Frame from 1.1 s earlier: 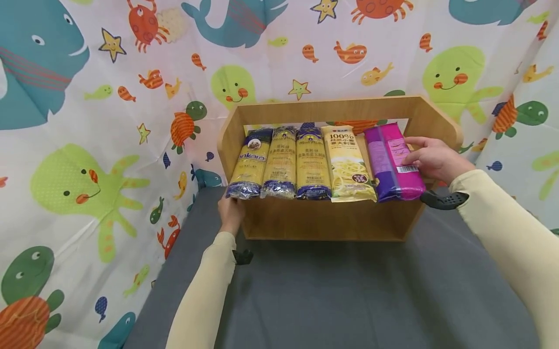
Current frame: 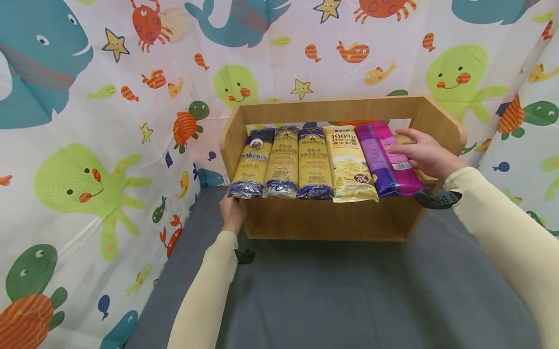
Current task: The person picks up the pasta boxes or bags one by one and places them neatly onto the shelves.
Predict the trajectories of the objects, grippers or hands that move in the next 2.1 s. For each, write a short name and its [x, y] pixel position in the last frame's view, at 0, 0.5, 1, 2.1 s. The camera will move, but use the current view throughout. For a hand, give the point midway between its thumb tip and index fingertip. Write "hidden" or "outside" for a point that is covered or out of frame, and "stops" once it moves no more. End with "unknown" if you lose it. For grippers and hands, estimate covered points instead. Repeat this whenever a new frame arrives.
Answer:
right hand: [391, 138] [390, 146] [369, 184] unknown

